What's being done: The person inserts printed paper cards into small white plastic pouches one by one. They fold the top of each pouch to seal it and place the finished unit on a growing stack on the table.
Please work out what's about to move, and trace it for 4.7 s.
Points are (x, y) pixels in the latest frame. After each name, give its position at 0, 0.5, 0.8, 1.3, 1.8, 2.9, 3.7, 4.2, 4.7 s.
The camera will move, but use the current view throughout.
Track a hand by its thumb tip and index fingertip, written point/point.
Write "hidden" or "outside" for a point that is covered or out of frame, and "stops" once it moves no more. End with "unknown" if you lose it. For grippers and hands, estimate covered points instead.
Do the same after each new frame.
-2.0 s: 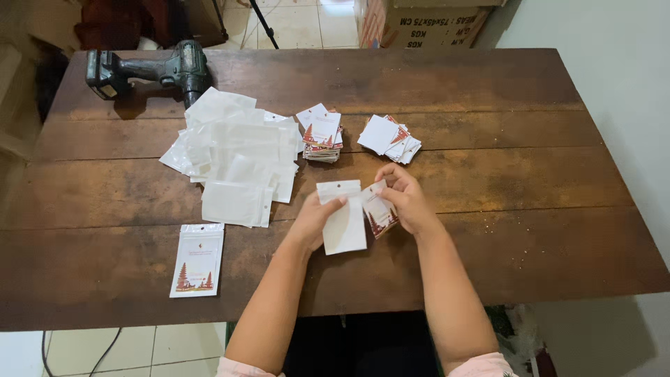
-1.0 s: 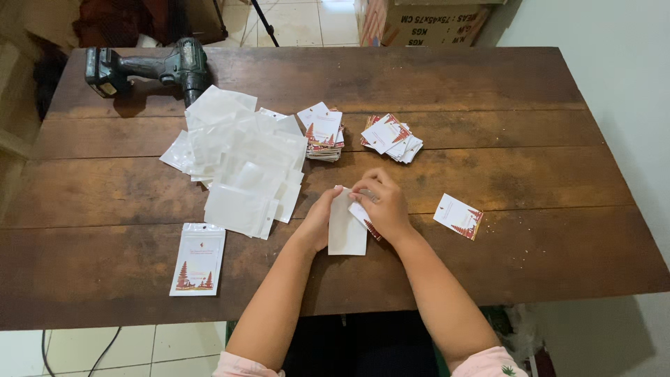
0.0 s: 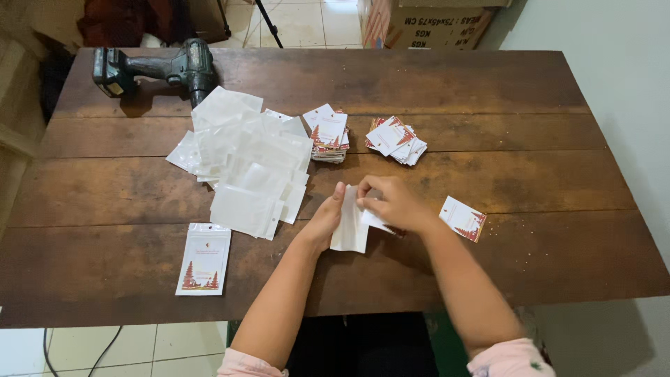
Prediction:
printed paper card: (377, 220) (398, 210) (384, 184) (373, 161) (371, 160) (376, 172) (371, 177) (372, 179) (370, 182)
left hand: (344, 178)/(367, 195) (355, 188)/(373, 206) (345, 179)/(366, 193) (342, 177)/(372, 187) (340, 177)/(370, 189) (348, 184)/(372, 195) stops
right hand: (361, 198)/(362, 197) (364, 203)/(365, 200) (359, 170)/(357, 159) (380, 163)/(369, 146) (379, 158)/(384, 139) (377, 176)/(371, 163) (371, 180)/(358, 164) stops

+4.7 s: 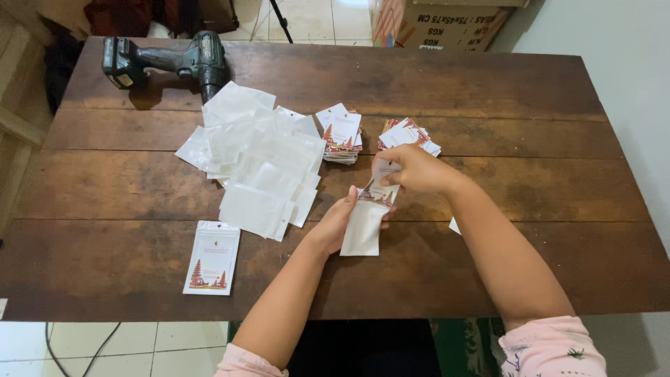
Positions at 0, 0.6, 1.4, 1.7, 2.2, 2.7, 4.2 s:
white plastic pouch: (363, 223) (363, 225) (364, 230) (364, 234) (364, 233) (367, 236) (361, 230)
printed paper card: (382, 183) (380, 185) (375, 188) (377, 190) (379, 191) (375, 195) (361, 231)
left hand: (361, 184)/(388, 196) (361, 181)/(391, 201) (350, 183)/(387, 201) (352, 182)/(387, 197) (354, 186)/(386, 196) (356, 183)/(385, 199) (329, 174)/(374, 176)
right hand: (382, 182)/(368, 169) (380, 192)/(371, 179) (370, 201)/(363, 183) (373, 202)/(366, 185) (373, 204)/(370, 188) (370, 215)/(364, 197) (357, 206)/(358, 204)

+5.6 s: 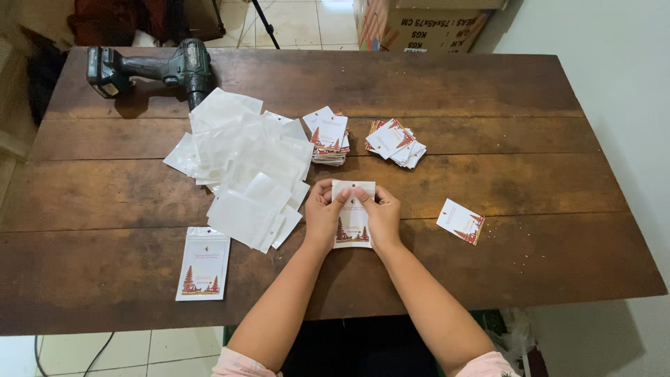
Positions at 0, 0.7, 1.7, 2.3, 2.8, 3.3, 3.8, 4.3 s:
white plastic pouch: (353, 215) (353, 216) (207, 257) (197, 261) (196, 263) (201, 259) (197, 254) (191, 267)
printed paper card: (353, 220) (353, 221) (223, 257) (220, 262) (220, 266) (224, 264) (213, 267) (202, 270)
pile of white plastic pouches: (244, 165) (244, 165) (244, 165) (238, 163) (240, 148) (234, 147) (233, 145) (241, 153)
left hand: (347, 190)/(339, 183) (346, 187)/(344, 190) (211, 250)/(188, 234) (200, 256)/(179, 242) (202, 257)/(195, 250) (204, 251)/(193, 242) (220, 245)/(210, 232) (339, 238)/(338, 220)
right hand: (349, 191)/(356, 191) (367, 181)/(358, 193) (245, 258)/(258, 212) (252, 248)/(248, 217) (258, 204)/(249, 186) (255, 169)/(245, 150) (252, 183)/(250, 154) (384, 201)/(378, 188)

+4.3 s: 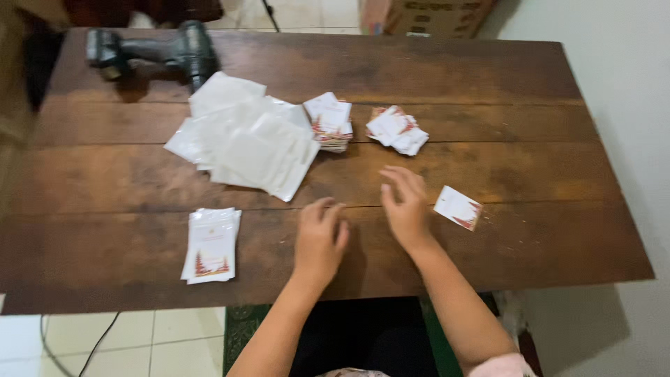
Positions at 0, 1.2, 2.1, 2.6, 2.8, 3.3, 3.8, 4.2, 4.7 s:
printed paper card: (457, 207) (392, 192) (390, 197) stops
white plastic pouch: hidden hidden (255, 175) (225, 188) (228, 220) (244, 225) (276, 211) (325, 203) (352, 208)
left hand: (340, 221)/(339, 203) (256, 197)/(265, 160) (247, 178)/(239, 168) (228, 196)/(220, 188) (222, 211)/(194, 196) (240, 235)/(214, 198) (263, 217)/(241, 191) (312, 207)/(296, 179) (335, 191)/(334, 185)
right hand: (384, 185)/(379, 172) (399, 203)/(406, 194) (269, 216)/(263, 200) (268, 213)/(260, 195) (267, 214)/(259, 199) (267, 213)/(261, 200) (297, 195)/(290, 186) (344, 195)/(346, 182) (368, 197)/(370, 190)

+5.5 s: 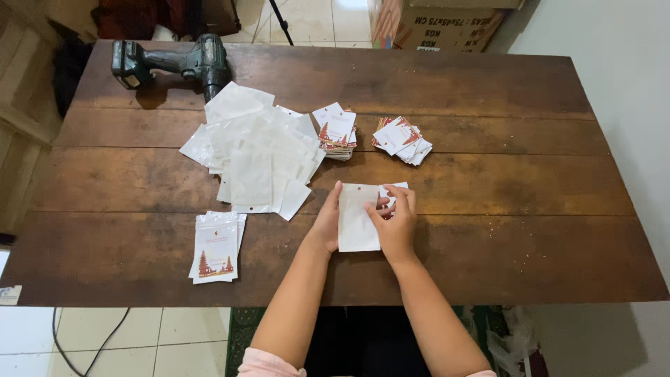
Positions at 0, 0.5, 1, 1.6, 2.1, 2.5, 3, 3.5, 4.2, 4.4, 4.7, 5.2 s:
printed paper card: (394, 196) (394, 196) (394, 196) (394, 196) (394, 196) (394, 196) (394, 196) (394, 196) (395, 199) (394, 200) (398, 199) (393, 163)
right hand: (371, 202)/(385, 190) (361, 193)/(360, 182) (358, 190)/(361, 190) (363, 194)/(366, 188) (363, 201)/(367, 196) (362, 206)/(363, 199) (366, 207)/(368, 201) (359, 196)/(350, 181) (394, 206)/(418, 183) (392, 210)/(415, 184) (406, 198)/(409, 188) (400, 173)/(410, 142)

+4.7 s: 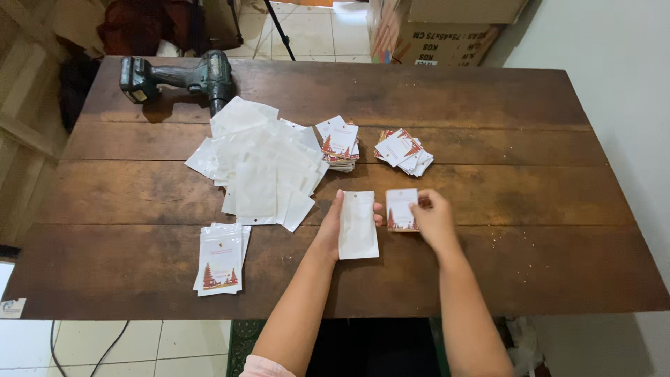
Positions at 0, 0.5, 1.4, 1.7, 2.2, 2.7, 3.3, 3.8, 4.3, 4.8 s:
printed paper card: (402, 210) (398, 175) (395, 177) (394, 178) (388, 179) (386, 190) (385, 196) (377, 197) (374, 192) (372, 199)
white plastic pouch: (358, 225) (357, 227) (360, 234) (361, 234) stops
left hand: (342, 190)/(378, 202) (340, 188)/(381, 206) (349, 196)/(383, 206) (351, 196)/(384, 206) (353, 197)/(384, 210) (356, 198)/(388, 217) (358, 198)/(389, 218) (358, 198)/(393, 220) (352, 195)/(390, 214) (352, 196)/(391, 213)
right hand: (409, 210)/(412, 200) (404, 185)/(413, 154) (399, 180)/(399, 150) (399, 181)/(393, 159) (392, 181)/(386, 163) (389, 192)/(378, 175) (387, 196)/(374, 184) (385, 197)/(365, 186) (381, 192)/(368, 184) (378, 197)/(361, 180)

